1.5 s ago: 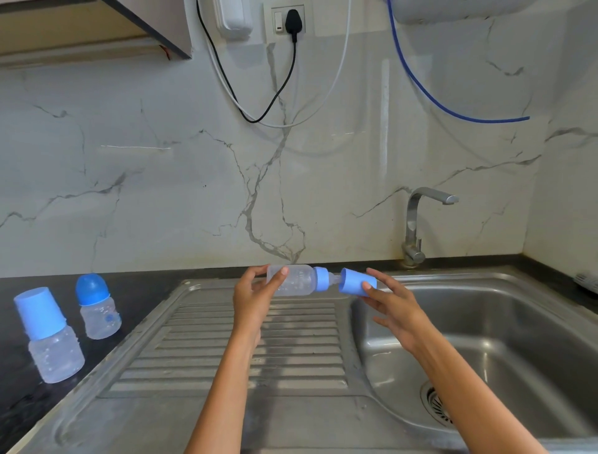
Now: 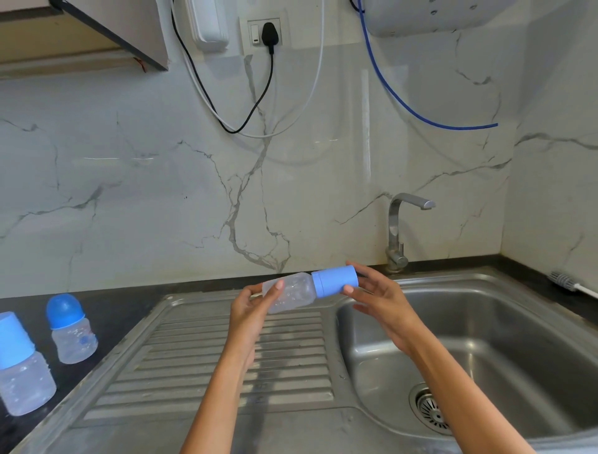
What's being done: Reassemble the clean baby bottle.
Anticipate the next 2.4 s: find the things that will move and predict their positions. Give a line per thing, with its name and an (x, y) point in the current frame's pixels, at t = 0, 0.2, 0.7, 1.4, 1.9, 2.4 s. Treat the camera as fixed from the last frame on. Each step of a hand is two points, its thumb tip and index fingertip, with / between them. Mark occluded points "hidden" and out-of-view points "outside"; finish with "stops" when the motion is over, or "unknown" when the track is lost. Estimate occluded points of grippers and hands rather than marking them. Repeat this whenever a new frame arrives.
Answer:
clear baby bottle with blue collar: (292, 292) (300, 294) (299, 313) (81, 378) outside outside
light blue bottle cap: (339, 280) (347, 284) (312, 264) (78, 311) outside outside
left hand: (281, 284)/(275, 287) (293, 293)/(281, 291) (313, 324)/(296, 304) (104, 380)/(82, 367) outside outside
right hand: (343, 289)/(345, 264) (350, 284)/(349, 278) (328, 273)/(322, 276) (186, 329)/(183, 333) (153, 356)/(153, 354) (161, 353)/(159, 353)

